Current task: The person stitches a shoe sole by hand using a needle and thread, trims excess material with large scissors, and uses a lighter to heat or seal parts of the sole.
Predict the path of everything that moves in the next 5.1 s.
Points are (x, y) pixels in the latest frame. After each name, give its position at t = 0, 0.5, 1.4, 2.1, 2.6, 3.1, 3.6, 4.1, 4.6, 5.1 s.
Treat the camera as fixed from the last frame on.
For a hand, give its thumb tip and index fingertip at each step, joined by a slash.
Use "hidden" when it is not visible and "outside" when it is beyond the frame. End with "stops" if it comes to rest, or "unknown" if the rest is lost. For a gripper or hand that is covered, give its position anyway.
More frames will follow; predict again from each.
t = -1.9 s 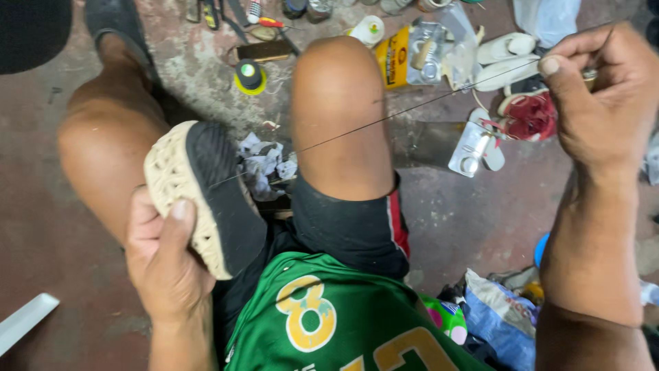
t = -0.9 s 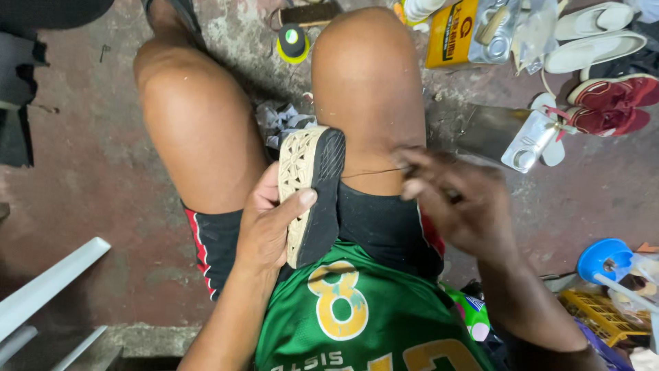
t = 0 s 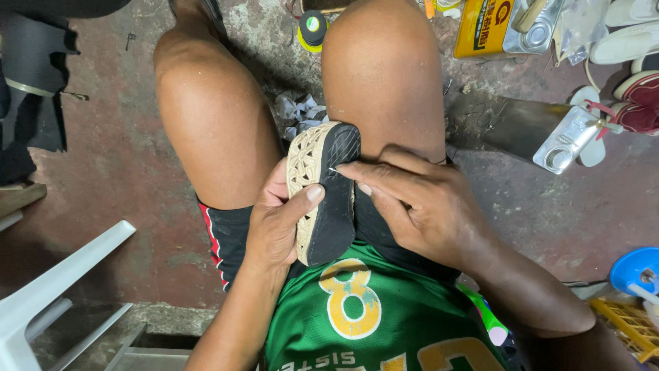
cream cut-out shoe with black sole: (322, 191) (332, 189) (334, 188) (338, 187) (344, 191) (341, 187) (348, 189) (374, 199) (373, 188) (351, 184)
wooden-handled stitching awl: (371, 183) (387, 182) (384, 184) (402, 178) (416, 173) (405, 180) (415, 178) (456, 168) (452, 163) (424, 169)
black stitching thread: hidden hidden hidden (367, 187) (306, 209) (378, 191) (303, 201) (279, 201) (254, 202) (230, 203)
left hand: (320, 192)/(321, 152) (326, 189)/(330, 171) (337, 189)/(339, 164) (339, 183)/(343, 156) (285, 213)/(279, 216) (305, 180)/(321, 173) (273, 195)/(283, 188) (168, 211)/(167, 203) (299, 214)/(304, 210) (330, 180)/(344, 169)
right hand: (368, 188)/(346, 164) (394, 186)/(369, 171) (388, 182)/(375, 177) (369, 180)/(373, 177) (391, 180)/(380, 175) (388, 180)/(373, 173) (400, 179)/(384, 172) (420, 177)/(413, 172) (425, 171)/(419, 167) (399, 175)/(381, 168)

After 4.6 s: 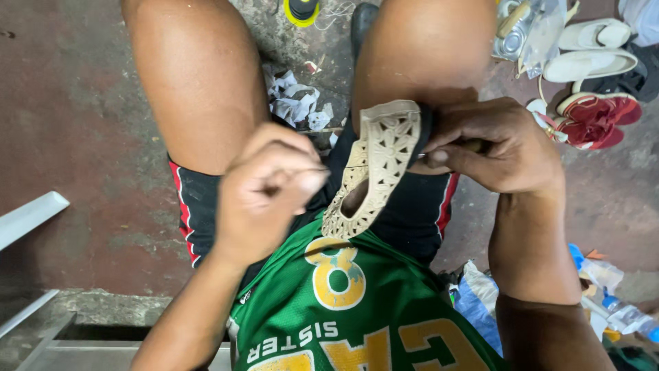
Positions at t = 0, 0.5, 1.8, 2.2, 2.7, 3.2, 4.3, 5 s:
cream cut-out shoe with black sole: (381, 165) (361, 157) (339, 165) (336, 167) (330, 155) (331, 135) (342, 122) (338, 119)
wooden-handled stitching awl: (465, 146) (445, 146) hidden (387, 155) (420, 140) (422, 163) (412, 184) (449, 172)
black stitching thread: (263, 162) (235, 160) hidden hidden (387, 155) (412, 160) (393, 187) (409, 143)
left hand: (314, 180)/(316, 177) (341, 150)/(356, 141) (342, 166)/(349, 151) (331, 164)/(342, 153) (360, 171)/(301, 120) (384, 178)/(386, 155) (408, 194)/(408, 108) (404, 206)/(381, 103)
right hand: (436, 153)/(432, 148) (417, 151)/(402, 142) (380, 172)/(397, 152) (374, 178)/(424, 158) (411, 159)/(465, 148) (408, 196)/(456, 169) (381, 186)/(385, 174) (557, 126)/(555, 111)

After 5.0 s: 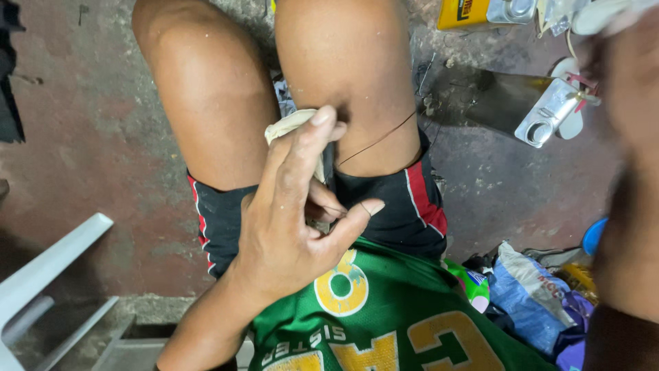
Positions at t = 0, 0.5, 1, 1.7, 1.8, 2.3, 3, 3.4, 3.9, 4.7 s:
cream cut-out shoe with black sole: (293, 129) (315, 178) (323, 178) (333, 182) (332, 180) (310, 182) (310, 179) (313, 175) (296, 181) (294, 180)
wooden-handled stitching awl: (411, 169) (439, 157) (389, 161) (404, 154) (407, 152) (378, 156) (380, 152) (380, 151) (393, 171) (343, 168)
black stitching thread: (379, 139) (386, 158) (368, 159) (309, 177) (301, 179) (257, 165) (238, 178) (357, 149) (342, 162) (334, 167)
left hand: (373, 208)/(315, 113) (282, 180)/(258, 151) (310, 192)/(309, 180) (324, 191)/(314, 180) (305, 196)/(299, 190) (283, 192)/(264, 198) (145, 183)/(128, 187) (306, 172)/(284, 160) (295, 178)/(295, 165) (278, 193)/(272, 184)
right hand: (553, 95)/(546, 80) (414, 156)/(400, 98) (338, 194)/(334, 113) (353, 187)/(355, 110) (356, 184)/(359, 107) (326, 185)/(319, 114) (327, 180)/(319, 111) (328, 184)/(318, 107) (342, 221)/(334, 116) (315, 213)/(329, 161)

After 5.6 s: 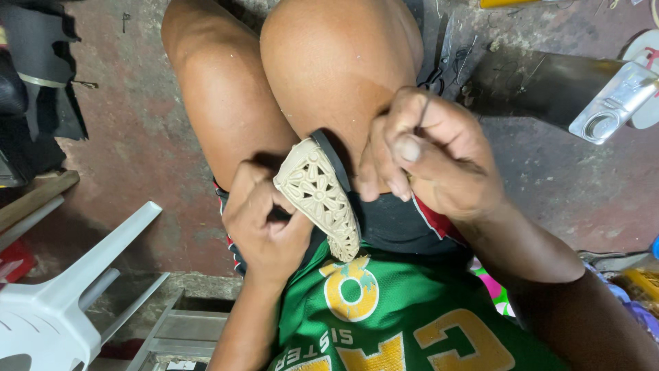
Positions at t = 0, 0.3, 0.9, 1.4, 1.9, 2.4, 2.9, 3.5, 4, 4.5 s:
cream cut-out shoe with black sole: (319, 194) (318, 193) (316, 193) (318, 195) (303, 187) (304, 213) (305, 207) (314, 186) (317, 184) (323, 186)
wooden-handled stitching awl: (420, 122) (409, 116) (379, 135) (382, 126) (417, 163) (327, 208) (307, 206) (359, 168) (356, 171) (349, 174)
black stitching thread: (352, 175) (352, 173) (336, 184) (340, 183) (364, 166) (392, 146) (392, 146) (392, 146) hidden hidden
left hand: (312, 190)/(284, 212) (238, 212)/(259, 210) (327, 192)/(318, 183) (311, 204)/(315, 182) (281, 188)/(286, 179) (250, 189)/(272, 172) (264, 187)/(279, 180) (290, 193)/(305, 166) (323, 184)/(322, 170) (330, 188)/(325, 170)
right hand: (403, 138)/(401, 152) (393, 128)/(399, 153) (353, 156)/(365, 171) (357, 139)/(370, 156) (421, 121)/(385, 119) (344, 211)/(316, 191) (334, 213)/(306, 193) (373, 170)/(347, 155) (368, 165)/(348, 158) (369, 173)/(357, 166)

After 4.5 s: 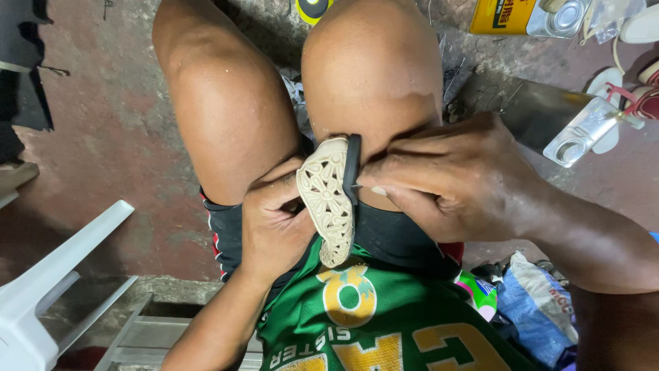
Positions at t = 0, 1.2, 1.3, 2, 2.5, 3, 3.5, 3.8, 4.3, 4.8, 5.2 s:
cream cut-out shoe with black sole: (331, 196) (337, 200) (337, 199) (342, 202) (363, 200) (344, 203) (342, 198) (339, 194) (336, 195) (341, 205) (337, 191)
wooden-handled stitching awl: (362, 187) hidden hidden (418, 175) (443, 170) (420, 196) (382, 201) (377, 197) (372, 192) (398, 180) (401, 178)
black stitching thread: hidden hidden hidden (218, 213) (186, 256) (222, 247) hidden hidden hidden (388, 205) (394, 206)
left hand: (337, 199)/(335, 181) (336, 192)/(338, 170) (338, 190)/(338, 168) (119, 202)/(127, 213) (320, 221)/(301, 202) (311, 194)/(330, 185) (330, 199)/(338, 191) (332, 194)/(338, 189) (326, 196)/(334, 185) (353, 243)/(337, 193) (373, 202)/(328, 172)
right hand: (383, 187)/(372, 180) (374, 186)/(377, 183) (375, 182)/(382, 187) (383, 185)/(383, 178) (410, 175)/(413, 167) (395, 196)/(377, 187) (400, 198)/(387, 193) (394, 200)/(383, 190) (366, 210)/(398, 191) (387, 200)/(447, 178) (395, 194)/(453, 176)

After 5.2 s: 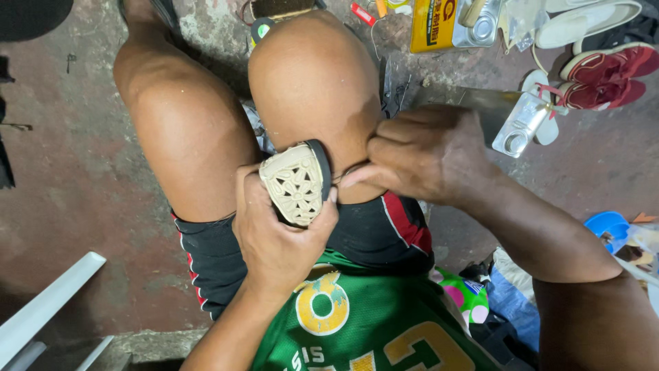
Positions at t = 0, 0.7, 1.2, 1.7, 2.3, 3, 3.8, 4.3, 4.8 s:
cream cut-out shoe with black sole: (297, 183) (285, 168) (306, 173) (292, 178) (320, 203) (307, 208) (332, 197) (281, 199) (286, 206)
wooden-handled stitching awl: (355, 167) (389, 183) (413, 190) (396, 191) (378, 193) (357, 195) (395, 176) (330, 170) (331, 180)
black stitching thread: (340, 179) (376, 171) (352, 203) (351, 210) (361, 162) (341, 194) (274, 200) (237, 203) (245, 208)
left hand: (333, 192)/(285, 166) (351, 201)/(353, 182) (325, 223)/(318, 179) (372, 230)/(350, 155) (365, 233)/(327, 155) (280, 237)/(271, 224) (258, 232)/(260, 233) (247, 220)/(217, 242) (163, 227)/(156, 230)
right hand: (352, 183)/(401, 159) (376, 216)/(407, 183) (377, 208)/(383, 200) (373, 177)/(377, 173) (455, 143)/(446, 111) (329, 230)/(317, 158) (347, 195)/(353, 130) (292, 202)/(273, 143) (294, 205)/(269, 152)

